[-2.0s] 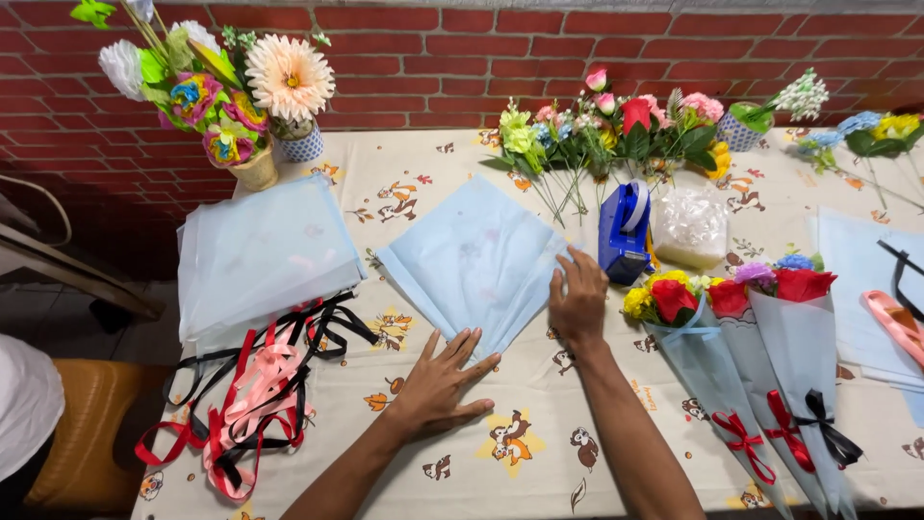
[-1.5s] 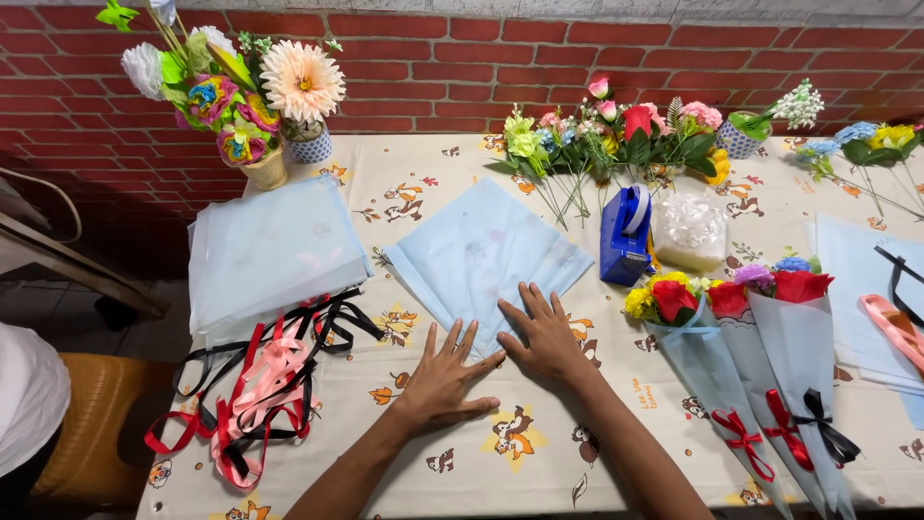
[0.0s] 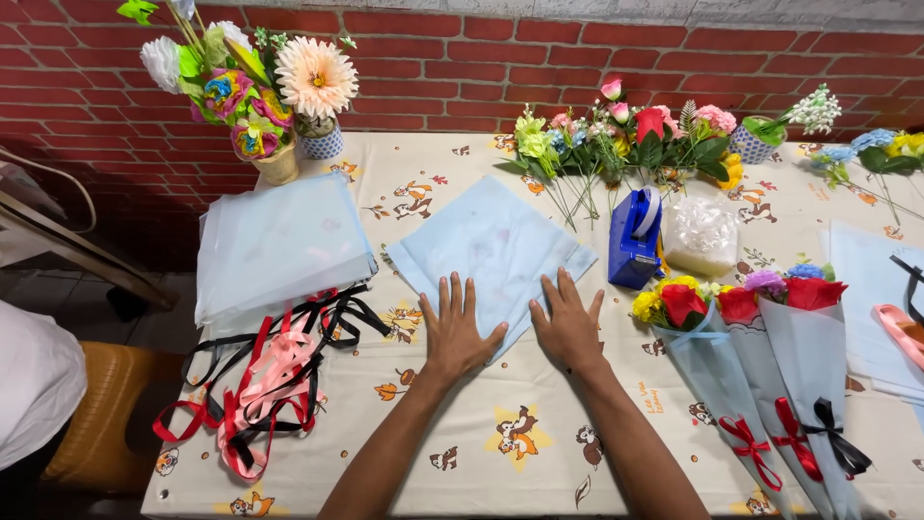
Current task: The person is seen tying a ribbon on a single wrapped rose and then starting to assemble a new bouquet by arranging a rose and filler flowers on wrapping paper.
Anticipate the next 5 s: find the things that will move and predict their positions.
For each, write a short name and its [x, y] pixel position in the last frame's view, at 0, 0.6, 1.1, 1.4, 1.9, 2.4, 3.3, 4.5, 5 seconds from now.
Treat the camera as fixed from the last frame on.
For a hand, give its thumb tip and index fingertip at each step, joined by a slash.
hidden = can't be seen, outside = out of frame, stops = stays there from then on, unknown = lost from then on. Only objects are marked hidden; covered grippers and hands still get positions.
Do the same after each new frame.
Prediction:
light blue wrapping sheet: [491, 263] [492, 252] [493, 251] [487, 248] [480, 232] stops
red rose stem: [650, 133] [650, 133] [650, 133] [650, 133] [650, 133] [650, 133] [650, 132] [626, 38] [482, 142]
left hand: [507, 325]/[472, 282] [513, 336]/[517, 305] [505, 338]/[502, 294] [509, 334]/[487, 288] [508, 330]/[486, 283] [505, 329]/[485, 284] [512, 332]/[488, 275] [515, 334]/[486, 277] [488, 203]/[503, 197]
right hand: [530, 300]/[543, 279] [540, 295]/[557, 275] [501, 318]/[500, 288] [542, 293]/[555, 269] [579, 196]/[581, 197] [580, 198]/[584, 205] [669, 198]/[657, 197] [612, 134]/[612, 138] [496, 228]/[491, 227]

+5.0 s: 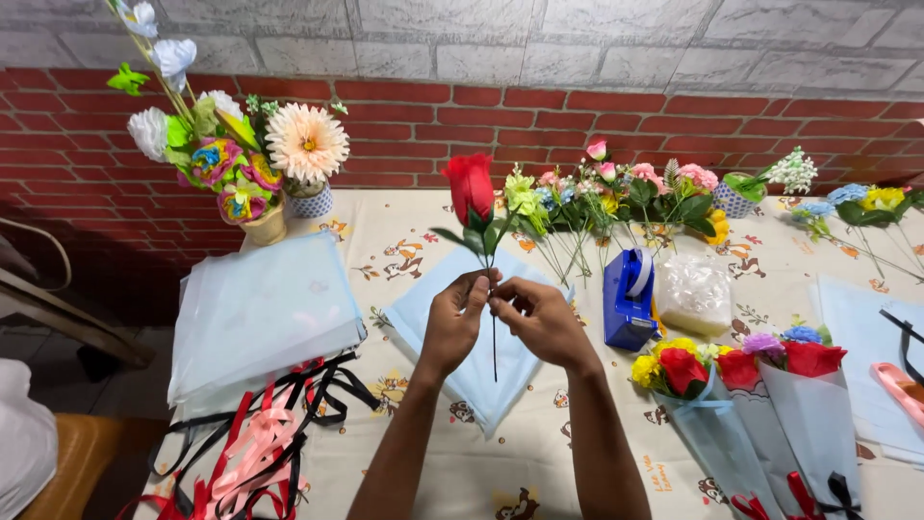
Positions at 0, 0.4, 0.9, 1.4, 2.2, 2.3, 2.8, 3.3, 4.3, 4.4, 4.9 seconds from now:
red rose stem: [476, 217] [475, 240] [479, 247] [447, 235] [457, 232] [455, 233] [457, 238] [460, 240] [435, 232] [427, 233] [420, 228]
pale green flower sprig: [525, 201] [525, 201] [525, 201] [525, 201] [525, 201] [525, 193] [567, 163] [485, 168] [453, 177] [449, 184] [445, 191]
left hand: [484, 279]/[499, 271] [495, 270]/[500, 275] [503, 276]/[496, 282] [475, 263]/[478, 267] [472, 261]/[478, 265] [472, 262]/[478, 263] [468, 262]/[482, 271] [468, 271]/[478, 279] [452, 262]/[453, 267] [445, 259]/[449, 263] [441, 255]/[436, 254]
right hand: [493, 303]/[487, 301] [494, 322]/[494, 328] [495, 332]/[493, 332] [497, 338]/[499, 338] [560, 249]/[560, 251] [564, 242]/[566, 243] [529, 255]/[525, 240] [484, 296]/[476, 280] [479, 300]/[466, 280] [479, 298]/[469, 279] [470, 308]/[460, 286]

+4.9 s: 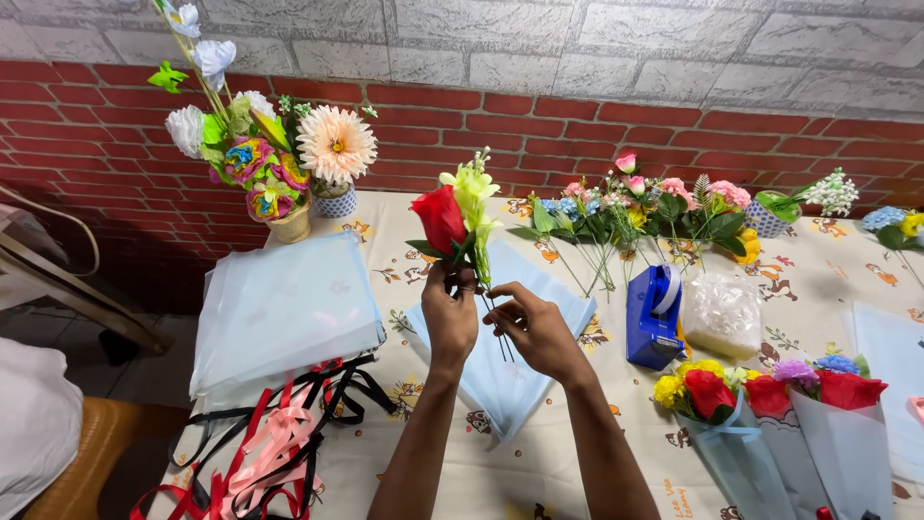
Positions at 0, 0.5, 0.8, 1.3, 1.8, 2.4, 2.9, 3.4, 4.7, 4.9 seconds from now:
red rose stem: [446, 237] [443, 236] [444, 233] [467, 243] [475, 226] [440, 201] [486, 220] [509, 225] [489, 241] [497, 242]
pale green flower sprig: [474, 201] [473, 200] [474, 197] [478, 188] [498, 172] [487, 194] [541, 188] [588, 188] [546, 200] [561, 197]
left hand: [467, 266]/[462, 264] [467, 265]/[462, 257] [470, 265]/[466, 266] [485, 275]/[481, 275] [502, 277]/[491, 273] [513, 282]/[507, 281] [520, 280]/[515, 278] [523, 284]/[526, 281] [504, 286]/[507, 284] [505, 289]/[510, 288]
right hand: [495, 321]/[485, 298] [498, 319]/[484, 296] [502, 317]/[488, 296] [501, 318]/[489, 298] [506, 311]/[494, 289] [505, 298]/[501, 283] [508, 306]/[501, 299] [518, 307]/[504, 300] [507, 318]/[496, 317] [507, 315]/[496, 313]

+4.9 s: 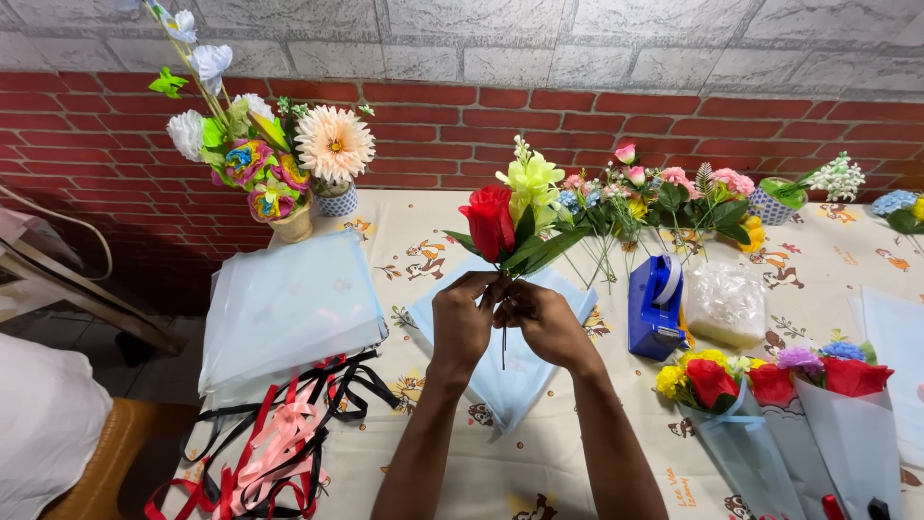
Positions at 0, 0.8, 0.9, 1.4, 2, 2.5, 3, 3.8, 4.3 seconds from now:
red rose stem: [491, 235] [501, 243] [499, 243] [496, 240] [472, 234] [498, 214] [481, 202] [460, 227] [470, 218]
pale green flower sprig: [534, 186] [516, 181] [503, 180] [486, 178] [444, 176] [451, 171] [431, 170] [414, 183] [431, 170]
blue pompom flower sprig: [548, 202] [548, 202] [548, 202] [548, 202] [548, 202] [548, 202] [548, 202] [548, 202] [523, 202]
left hand: [500, 282]/[505, 280] [518, 289]/[512, 279] [517, 283]/[510, 278] [509, 280]/[502, 280] [499, 274]/[472, 247] [506, 275]/[507, 278] [488, 266]/[494, 265] stops
right hand: [503, 308]/[492, 306] [513, 306]/[497, 307] [513, 305]/[498, 307] [508, 305]/[492, 307] [501, 322]/[490, 329] [505, 319]/[500, 329] [489, 311]/[480, 316] [564, 258]/[564, 255] [566, 256]/[569, 255]

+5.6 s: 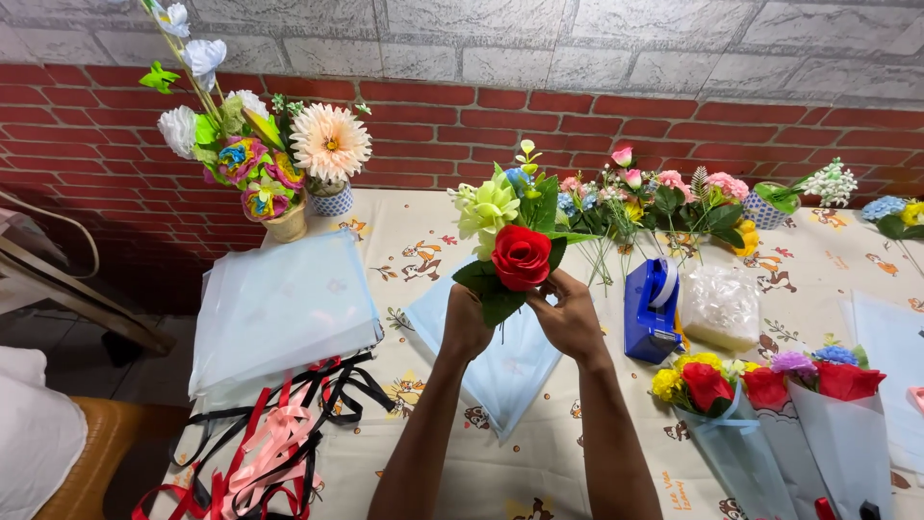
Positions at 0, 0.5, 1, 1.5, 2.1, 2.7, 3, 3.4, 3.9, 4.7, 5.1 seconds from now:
red rose stem: [518, 266] [510, 252] [474, 240] [495, 245] [533, 262] [526, 253] [531, 252] [479, 233] [484, 236] [510, 221] [517, 221]
pale green flower sprig: [488, 207] [498, 190] [465, 173] [491, 180] [515, 197] [510, 184] [516, 186] [443, 176] [451, 175] [469, 163] [475, 164]
blue pompom flower sprig: [524, 188] [548, 192] [572, 178] [562, 181] [550, 216] [556, 200] [567, 196] [495, 167] [492, 172] [516, 156] [522, 159]
left hand: [514, 288]/[513, 301] [504, 284]/[506, 285] [494, 274]/[501, 284] [508, 279]/[510, 293] [515, 279]/[518, 287] [523, 291]/[522, 298] [523, 293]/[525, 300] [495, 275]/[498, 282] [499, 274]/[503, 283] [508, 277]/[516, 279] [515, 277]/[522, 273]
right hand: [518, 290]/[516, 268] [516, 289]/[511, 271] [539, 273]/[539, 264] [537, 272]/[540, 268] [526, 286]/[523, 278] [523, 294]/[528, 290] [524, 293]/[529, 286] [494, 312]/[495, 304] [491, 316]/[486, 324] [507, 318]/[495, 320] [508, 321]/[499, 326]

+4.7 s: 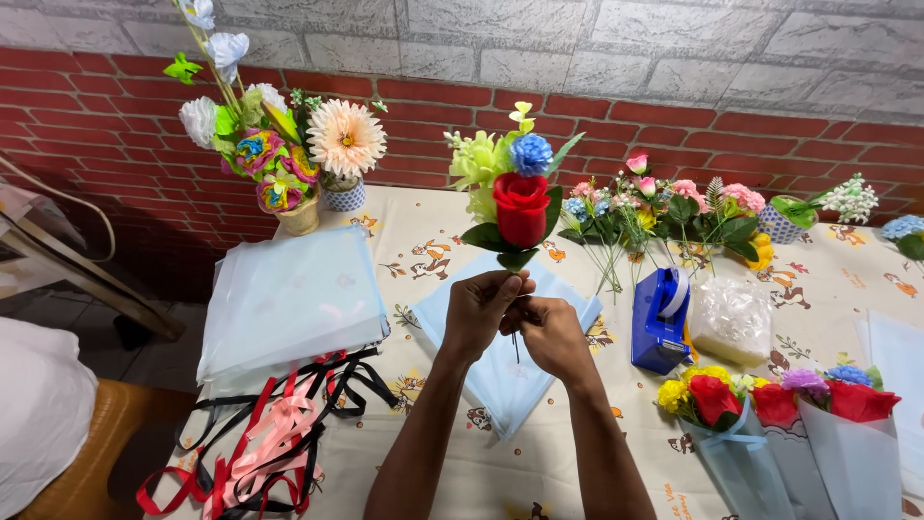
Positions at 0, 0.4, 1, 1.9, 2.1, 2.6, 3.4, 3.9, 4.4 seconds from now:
red rose stem: [521, 222] [528, 223] [526, 221] [517, 217] [516, 206] [473, 213] [486, 216] [528, 230] [561, 245]
pale green flower sprig: [482, 163] [488, 164] [489, 161] [482, 151] [482, 148] [446, 151] [463, 148] [508, 162] [532, 183]
blue pompom flower sprig: [531, 156] [539, 158] [538, 154] [526, 147] [525, 141] [475, 150] [494, 153] [547, 167] [581, 185]
light blue blossom sprig: [577, 208] [577, 208] [577, 208] [577, 208] [577, 208] [577, 208] [613, 142] [592, 193] [625, 205]
left hand: [517, 279]/[525, 281] [523, 278]/[531, 275] [527, 281]/[537, 277] [523, 275]/[530, 273] [516, 273]/[526, 273] [496, 276]/[509, 283] [500, 279]/[515, 283] [535, 290]/[541, 290] [538, 289]/[548, 288]
right hand: [514, 320]/[502, 321] [515, 323]/[506, 328] [519, 320]/[511, 327] [524, 317]/[509, 323] [516, 311]/[505, 316] [592, 267]/[589, 254] [581, 243]/[587, 234] [541, 278]/[550, 272] [547, 281]/[556, 274]

